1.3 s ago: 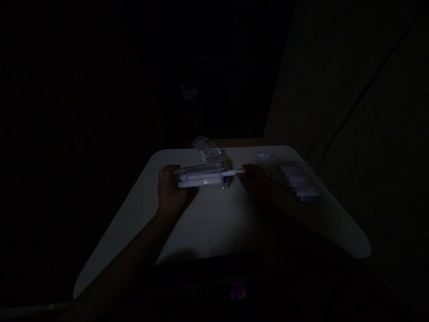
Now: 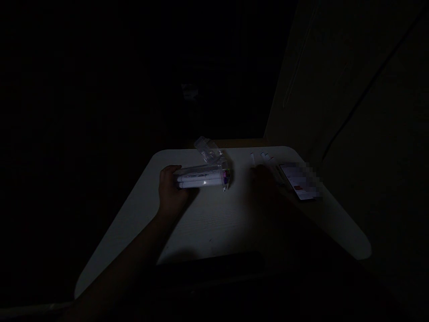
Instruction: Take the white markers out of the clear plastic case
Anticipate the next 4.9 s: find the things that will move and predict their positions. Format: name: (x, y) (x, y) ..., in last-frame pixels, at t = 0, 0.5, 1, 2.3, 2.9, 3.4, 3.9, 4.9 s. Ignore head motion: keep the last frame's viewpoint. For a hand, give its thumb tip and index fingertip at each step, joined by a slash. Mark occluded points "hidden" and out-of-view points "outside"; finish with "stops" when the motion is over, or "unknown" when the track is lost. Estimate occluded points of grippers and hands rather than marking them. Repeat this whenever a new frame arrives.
white marker: (255, 165) (252, 165) (251, 163) (221, 169) hidden hidden hidden hidden
white marker: (270, 167) (270, 167) (270, 167) (270, 167) (263, 164) (251, 168) (255, 162) (235, 167)
right hand: (255, 178)/(250, 171) (257, 161)/(258, 162) (274, 153)/(267, 156) (235, 188)/(226, 169) (254, 178)/(252, 169) (253, 171)/(250, 167) (277, 154)/(281, 154) (251, 163)/(249, 156)

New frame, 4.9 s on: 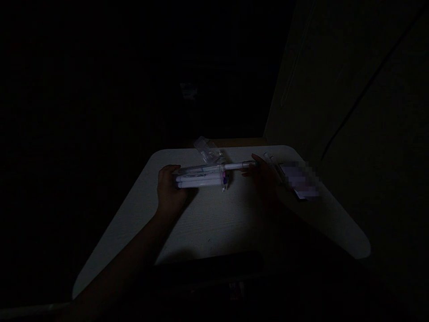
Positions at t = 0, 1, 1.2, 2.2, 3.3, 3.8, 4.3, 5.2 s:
white marker: (272, 164) (272, 164) (272, 164) (253, 165) (232, 168) (216, 168) hidden hidden
white marker: hidden (280, 171) (280, 171) (280, 171) (280, 171) (280, 171) (280, 171) (252, 172)
right hand: (250, 163)/(248, 155) (247, 176)/(245, 165) (256, 176)/(258, 168) (258, 166)/(256, 162) (244, 169)/(246, 158) (232, 186)/(233, 158) (243, 178)/(241, 162) (258, 176)/(252, 170)

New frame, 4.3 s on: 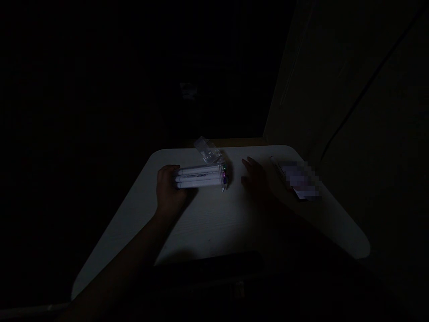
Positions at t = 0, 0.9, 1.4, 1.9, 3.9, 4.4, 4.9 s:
clear plastic marker case: (200, 176) (201, 177) (201, 176) (200, 176) (224, 177) (227, 175) (223, 173)
white marker: (280, 172) (252, 172) (248, 166) (250, 162) hidden hidden hidden
left hand: (189, 185)/(180, 169) (189, 185)/(179, 169) (189, 186)/(178, 169) (189, 185)/(179, 170) (226, 206)/(221, 189) stops
right hand: (243, 178)/(241, 161) (258, 176)/(252, 170) (252, 171)/(251, 162) (267, 150)/(272, 151) (237, 152)/(231, 144) (236, 147)/(236, 119) (235, 176)/(219, 156)

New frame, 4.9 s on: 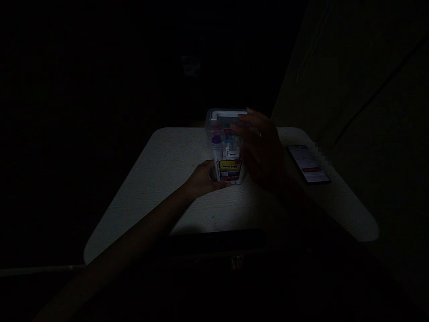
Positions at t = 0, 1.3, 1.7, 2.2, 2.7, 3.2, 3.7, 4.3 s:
left hand: (231, 184)/(227, 169) (229, 184)/(226, 169) (226, 181)/(223, 166) (211, 176)/(211, 156) (202, 167)/(196, 156) stops
right hand: (243, 151)/(226, 126) (228, 145)/(221, 132) (233, 157)/(243, 119) (253, 156)/(254, 145) (251, 159)/(252, 149) stops

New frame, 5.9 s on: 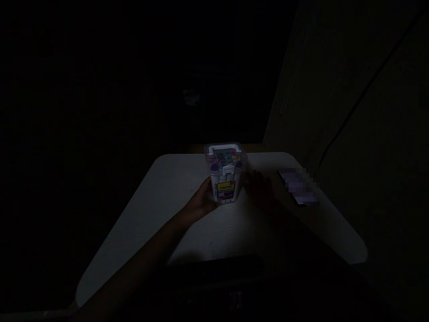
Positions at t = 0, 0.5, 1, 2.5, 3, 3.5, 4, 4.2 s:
left hand: (220, 200)/(217, 175) (224, 199)/(222, 179) stops
right hand: (246, 183)/(247, 173) (235, 175)/(219, 160) (237, 173)/(223, 166) (237, 170)/(226, 167) (235, 172)/(224, 167) (234, 172)/(224, 166) (237, 170)/(226, 167) (237, 171)/(227, 170)

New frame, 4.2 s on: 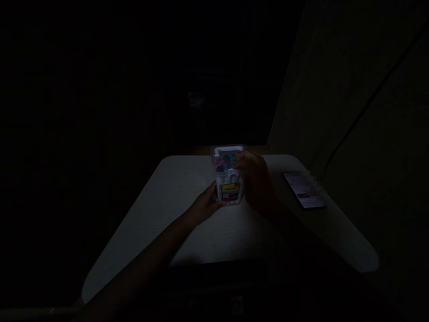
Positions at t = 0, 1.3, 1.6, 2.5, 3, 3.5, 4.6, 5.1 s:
left hand: (227, 202)/(226, 183) (227, 205)/(225, 182) (227, 204)/(226, 182) (226, 205)/(225, 183) (226, 205)/(226, 182) (226, 204)/(226, 182) (221, 198)/(214, 178) (218, 196)/(208, 176)
right hand: (241, 173)/(232, 172) (233, 176)/(226, 167) (228, 170)/(225, 157) (228, 136)/(243, 106) (230, 137)/(243, 107) (237, 145)/(237, 130) (252, 159)/(244, 158) (253, 171)/(247, 170)

